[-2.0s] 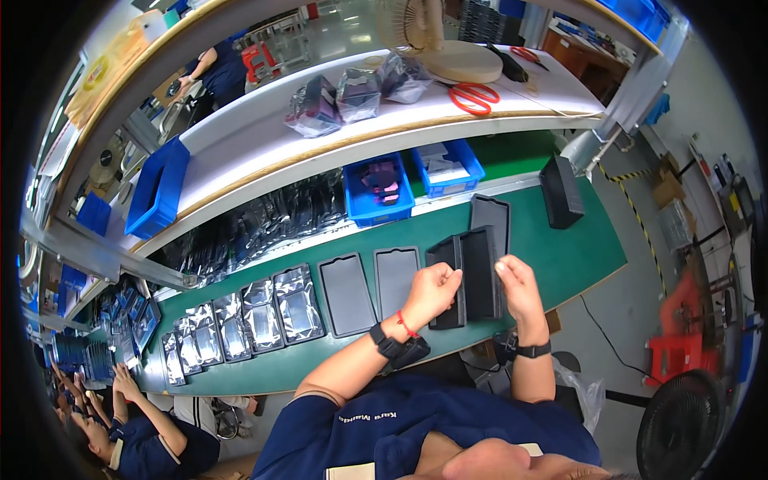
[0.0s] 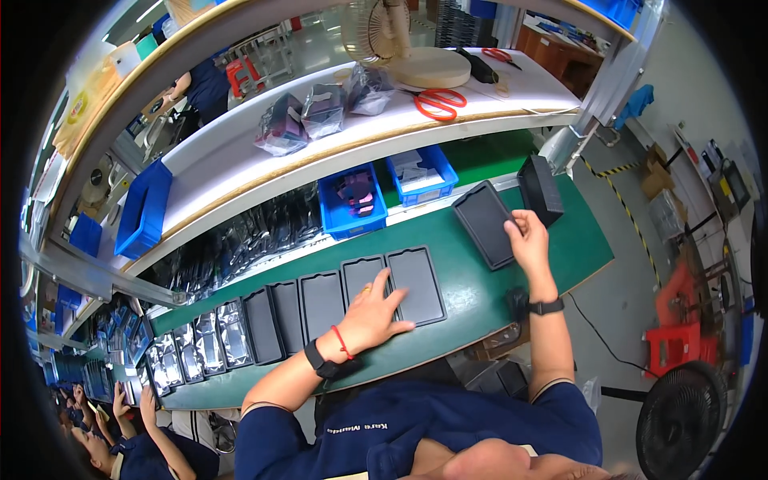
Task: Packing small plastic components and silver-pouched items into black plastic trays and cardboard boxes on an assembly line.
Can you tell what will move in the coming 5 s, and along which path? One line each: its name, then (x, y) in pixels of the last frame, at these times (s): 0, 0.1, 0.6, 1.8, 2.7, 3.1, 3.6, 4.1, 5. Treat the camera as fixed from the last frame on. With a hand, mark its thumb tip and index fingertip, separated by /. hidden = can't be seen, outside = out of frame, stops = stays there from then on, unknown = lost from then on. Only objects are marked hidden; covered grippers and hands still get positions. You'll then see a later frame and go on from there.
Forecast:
black plastic tray: (263, 325) (263, 325) (263, 325) (263, 325) (258, 322) (247, 332) (253, 341) stops
black plastic tray: (486, 224) (466, 241) (472, 263) (471, 273) stops
black plastic tray: hidden hidden (485, 262) (520, 275) (514, 269) stops
black plastic tray: hidden hidden (494, 262) (563, 271) (558, 266) stops
bunch of pink and purple inserts: (355, 192) (355, 192) (355, 192) (355, 192) (355, 192) (355, 192) (363, 192) (370, 192) (280, 292)
left hand: (406, 331)/(405, 299) (454, 303)/(445, 274) (482, 271)/(476, 273) (537, 267)/(527, 269) (296, 344)/(270, 313) (281, 345)/(259, 326) (303, 353)/(275, 327) (302, 355)/(277, 329) (292, 291)/(299, 276)
right hand: (506, 226)/(511, 218) (487, 257)/(497, 244) (499, 269)/(498, 272) (584, 270)/(576, 271) (332, 362)/(302, 334) (328, 356)/(300, 329) (359, 185)/(363, 166) (363, 174)/(360, 157) (295, 299)/(294, 274)

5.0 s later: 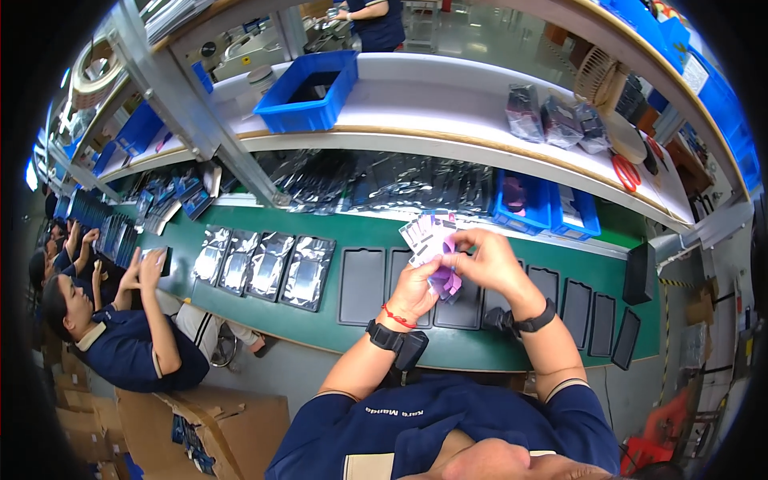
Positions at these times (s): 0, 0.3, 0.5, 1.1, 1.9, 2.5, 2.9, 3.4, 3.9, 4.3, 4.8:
bunch of pink and purple inserts: (433, 253) (388, 271) (362, 280) (321, 290) (400, 273) (466, 274) (505, 276) (536, 284) (562, 292) (567, 291) (519, 196)
pink and purple insert: hidden hidden hidden hidden (452, 285) (460, 291) (465, 295) stops
pink and purple insert: hidden hidden hidden hidden hidden (513, 297) (528, 300) stops
pink and purple insert: hidden hidden hidden hidden hidden hidden (523, 287) (547, 305) (533, 302) (522, 300) (507, 296)
pink and purple insert: hidden hidden hidden hidden hidden hidden hidden hidden (568, 303) (543, 306) (543, 306)
pink and purple insert: hidden hidden hidden hidden hidden hidden hidden hidden hidden (602, 317) (575, 309)
left hand: (438, 257)/(448, 245) (399, 281)/(403, 261) (376, 290)/(376, 270) (339, 297)/(332, 282) (410, 279)/(413, 268) (471, 283)/(474, 274) (514, 293)/(514, 282) (541, 293)/(542, 288) (568, 308)/(567, 299) (570, 307)/(571, 302) (516, 192)/(515, 195)
right hand: (444, 266)/(450, 243) (402, 270)/(410, 243) (382, 272)/(385, 252) (365, 261)/(369, 247) (456, 277)/(461, 260) (507, 285)/(517, 271) (530, 294)/(531, 290) (554, 295)/(556, 296) (576, 307)/(579, 306) (599, 313)/(607, 313) (622, 346)/(625, 348)

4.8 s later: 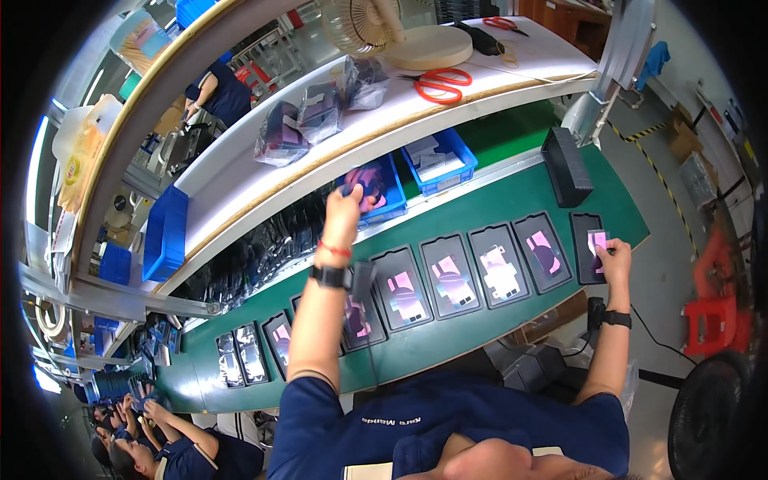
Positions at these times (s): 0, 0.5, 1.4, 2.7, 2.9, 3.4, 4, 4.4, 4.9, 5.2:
black plastic tray: (589, 248) (545, 252) hidden (533, 246) stops
pink and purple insert: (598, 250) (540, 248) stops
bunch of white paper cards: (434, 158) (434, 158) (436, 165) (286, 359) (265, 381) (268, 374) (266, 372) (290, 351) (310, 340) (326, 337)
white paper card: hidden hidden hidden hidden (259, 349) (256, 354) (253, 360) stops
white paper card: hidden hidden hidden hidden hidden hidden (284, 347) (277, 350) (268, 353) (268, 353)
left hand: (360, 185)/(366, 187) (366, 193)/(341, 170) (312, 304)/(311, 296) (279, 357)/(281, 345) (259, 383)/(257, 373) (262, 376)/(258, 366) (263, 372)/(261, 363) (283, 351)/(281, 342) (311, 340)/(306, 327) (326, 329)/(309, 308)
right hand: (599, 248)/(603, 248) (551, 256)/(565, 236) (437, 181)/(434, 148) (286, 335)/(277, 330) (272, 332)/(269, 328) (273, 357)/(269, 351) (300, 321)/(308, 316) (311, 327)/(312, 310) (317, 320)/(315, 310) (362, 293)/(361, 285)

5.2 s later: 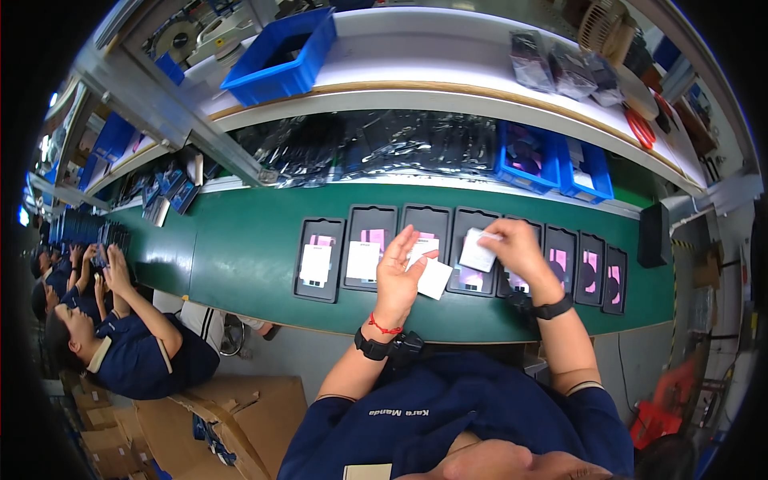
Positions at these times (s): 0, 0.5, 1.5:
black plastic tray: (520, 258) (520, 258) (489, 250)
white paper card: (416, 255) (457, 246) (457, 246)
white paper card: (479, 250) (494, 250) (494, 250)
white paper card: hidden (519, 259) (489, 257)
left hand: (430, 260)/(417, 229) (512, 276)/(517, 242) (496, 294)/(498, 267)
right hand: (481, 242)/(483, 234) (526, 260)/(530, 258) (578, 179)/(585, 170)

